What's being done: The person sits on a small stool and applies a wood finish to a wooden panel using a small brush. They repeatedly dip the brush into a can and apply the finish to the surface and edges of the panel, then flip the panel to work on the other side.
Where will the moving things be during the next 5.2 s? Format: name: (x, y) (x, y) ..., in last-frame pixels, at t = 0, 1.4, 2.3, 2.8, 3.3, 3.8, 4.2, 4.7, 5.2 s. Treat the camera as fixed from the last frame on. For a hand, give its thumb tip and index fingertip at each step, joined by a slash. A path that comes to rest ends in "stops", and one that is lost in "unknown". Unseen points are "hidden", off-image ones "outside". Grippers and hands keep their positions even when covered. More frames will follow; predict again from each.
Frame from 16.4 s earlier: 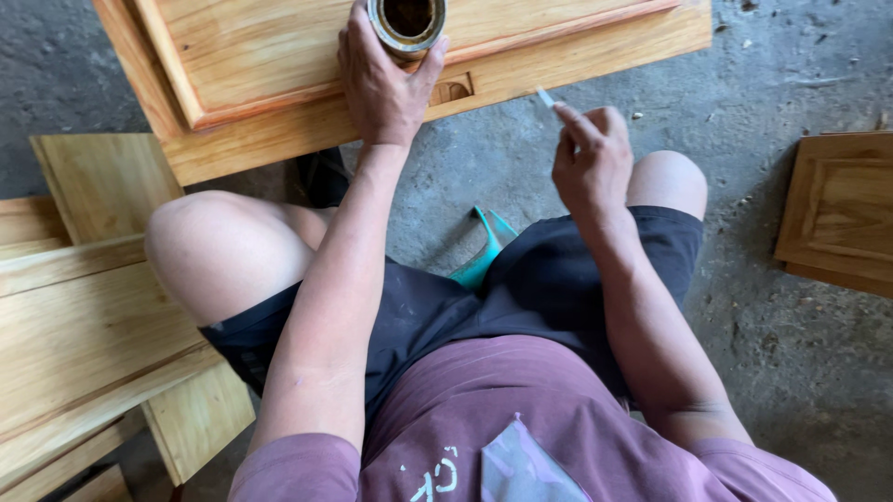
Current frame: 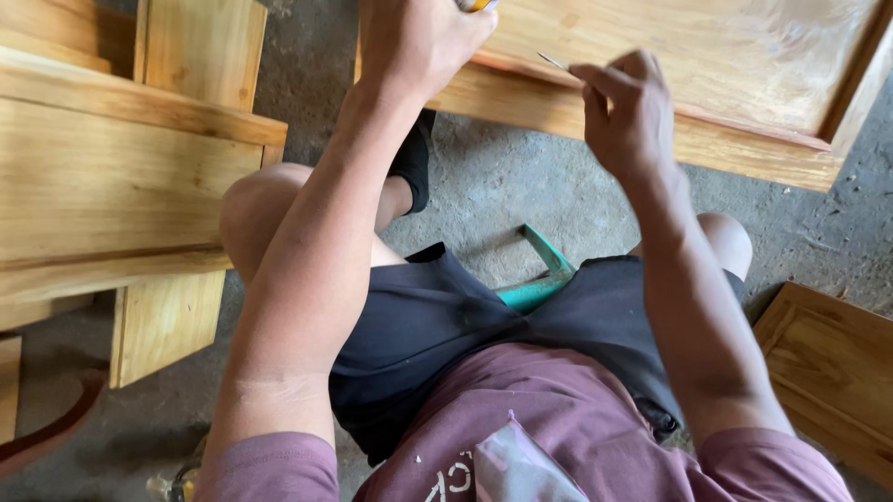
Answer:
open metal can of wood finish: (474, 6) (816, 115) (833, 1) (800, 7) (792, 2) outside outside outside outside
thin metal applicator blade: (561, 66) (754, 161) (698, 86) (737, 92) (743, 40) outside (770, 21) (764, 16) (758, 10)
left hand: (485, 6)/(460, 2) (646, 93)/(660, 15) (643, 61)/outside (621, 72)/outside (622, 77)/outside (644, 47)/outside stops
right hand: (598, 86)/(589, 77) (764, 179)/(763, 180) (737, 112)/(723, 91) (759, 125)/(747, 103) (670, 72)/(668, 63) (760, 20)/(756, 2) (745, 5)/outside outside (737, 1)/outside

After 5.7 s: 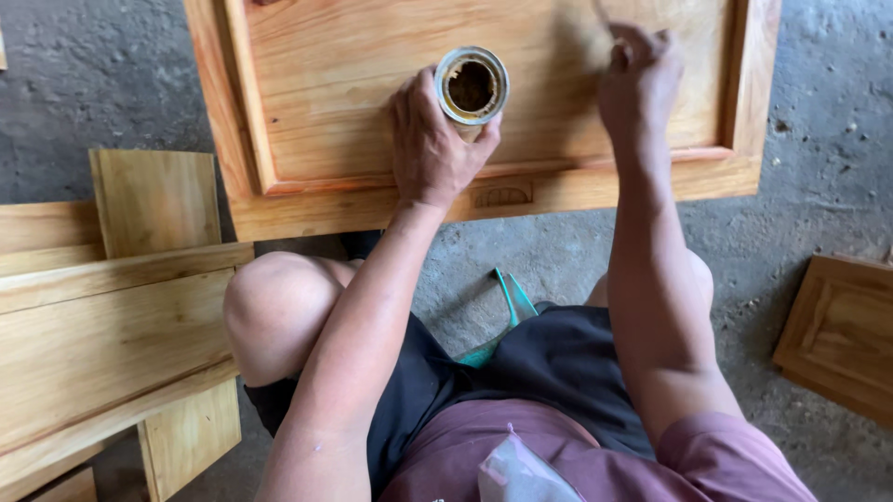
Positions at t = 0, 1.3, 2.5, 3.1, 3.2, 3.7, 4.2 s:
open metal can of wood finish: (470, 91) (459, 91) (563, 160) stops
thin metal applicator blade: (608, 25) (575, 95) (632, 158) (529, 192) (522, 193) (525, 198) (590, 196)
framed wooden panel with carved handle: (486, 81) (486, 81) (548, 118) (538, 120) (537, 115) (525, 133) (536, 145)
left hand: (491, 110)/(430, 61) (497, 130)/(446, 62) (382, 249)/(359, 264) (389, 108)/(358, 93) (396, 89)/(366, 79) (345, 45)/(352, 73) (347, 146)/(301, 144)
right hand: (617, 50)/(609, 25) (497, 106)/(503, 107) (630, 162)/(632, 166) (552, 203)/(552, 200) (546, 204)/(545, 201) (543, 208)/(544, 204) (594, 216)/(591, 217)

